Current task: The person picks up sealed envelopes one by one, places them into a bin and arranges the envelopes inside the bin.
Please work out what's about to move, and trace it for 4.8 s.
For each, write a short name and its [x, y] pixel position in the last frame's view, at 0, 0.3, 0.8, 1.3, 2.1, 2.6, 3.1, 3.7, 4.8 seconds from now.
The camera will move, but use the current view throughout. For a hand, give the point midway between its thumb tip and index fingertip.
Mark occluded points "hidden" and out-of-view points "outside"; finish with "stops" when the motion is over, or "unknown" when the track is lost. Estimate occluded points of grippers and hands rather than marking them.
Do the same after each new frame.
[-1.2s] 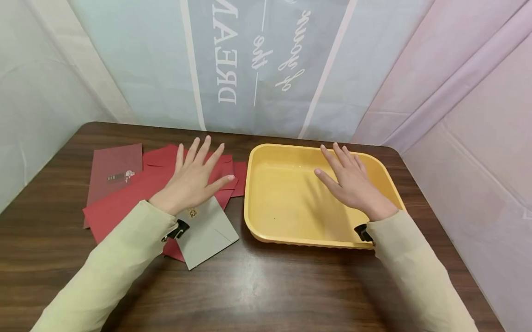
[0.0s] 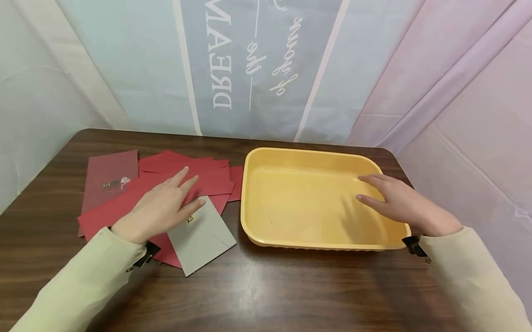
left hand: [202, 191] [197, 197] [191, 205] [184, 208] [176, 214] [176, 219] [174, 219] [158, 217] [160, 206]
right hand: [362, 187] [372, 189] [389, 189] [395, 191] [393, 192] [393, 193] [392, 196] stops

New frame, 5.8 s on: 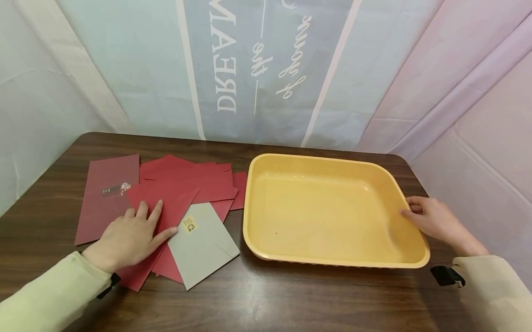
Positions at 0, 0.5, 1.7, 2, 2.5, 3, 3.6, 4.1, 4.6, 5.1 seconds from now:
red envelope: [146, 230] [146, 230] [170, 237] [170, 240] [171, 236] [171, 235] [171, 233] [172, 232] [173, 232] [175, 228]
left hand: [167, 221] [170, 214] [178, 225] [179, 223] [181, 237] [170, 221] [169, 226] [160, 220] [140, 227] [141, 223]

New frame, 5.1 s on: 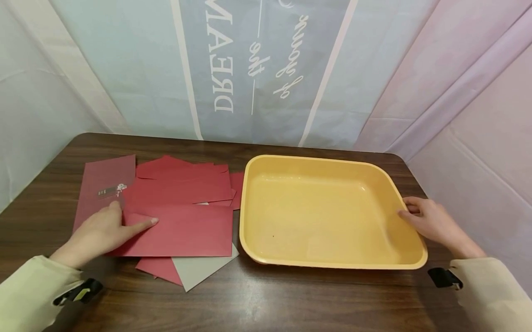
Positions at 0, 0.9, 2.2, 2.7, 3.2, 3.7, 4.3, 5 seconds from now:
red envelope: [173, 230] [176, 225] hidden [178, 191] [205, 194] [231, 196] [260, 195] [282, 202]
left hand: [138, 224] [126, 201] unknown

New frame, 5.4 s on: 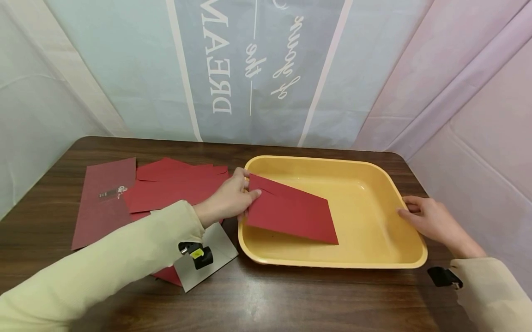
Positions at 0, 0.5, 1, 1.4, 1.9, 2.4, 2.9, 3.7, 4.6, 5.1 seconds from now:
red envelope: [292, 211] [303, 210] [308, 209] [309, 213] stops
left hand: [261, 185] [270, 187] [273, 191] [276, 202] [272, 211] [277, 187] [249, 174] [175, 159] [151, 179] [153, 191]

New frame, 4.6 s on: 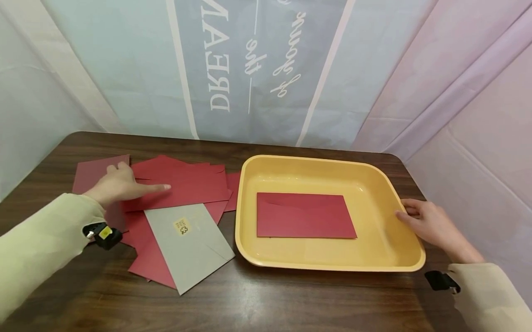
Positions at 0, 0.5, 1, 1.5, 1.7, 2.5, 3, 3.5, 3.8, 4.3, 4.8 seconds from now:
red envelope: [174, 190] [175, 190] [175, 189] [176, 190] [176, 190] [171, 176] [183, 174] [195, 172] [203, 171] [237, 178] [270, 188]
left hand: [145, 178] [147, 189] [146, 191] [135, 184] [134, 183] [123, 165] unknown

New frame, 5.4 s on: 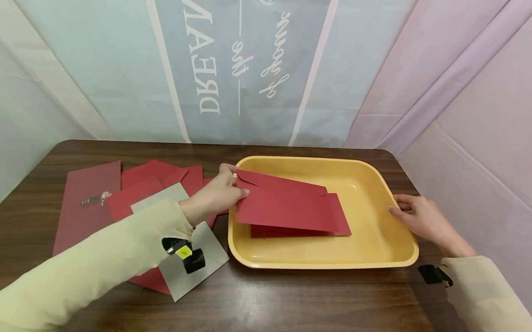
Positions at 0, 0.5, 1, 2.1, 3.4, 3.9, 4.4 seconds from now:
red envelope: [285, 201] [301, 204] [301, 207] [299, 211] [298, 216] stops
left hand: [246, 179] [265, 183] [266, 185] [263, 192] [266, 203] [268, 201] [261, 179]

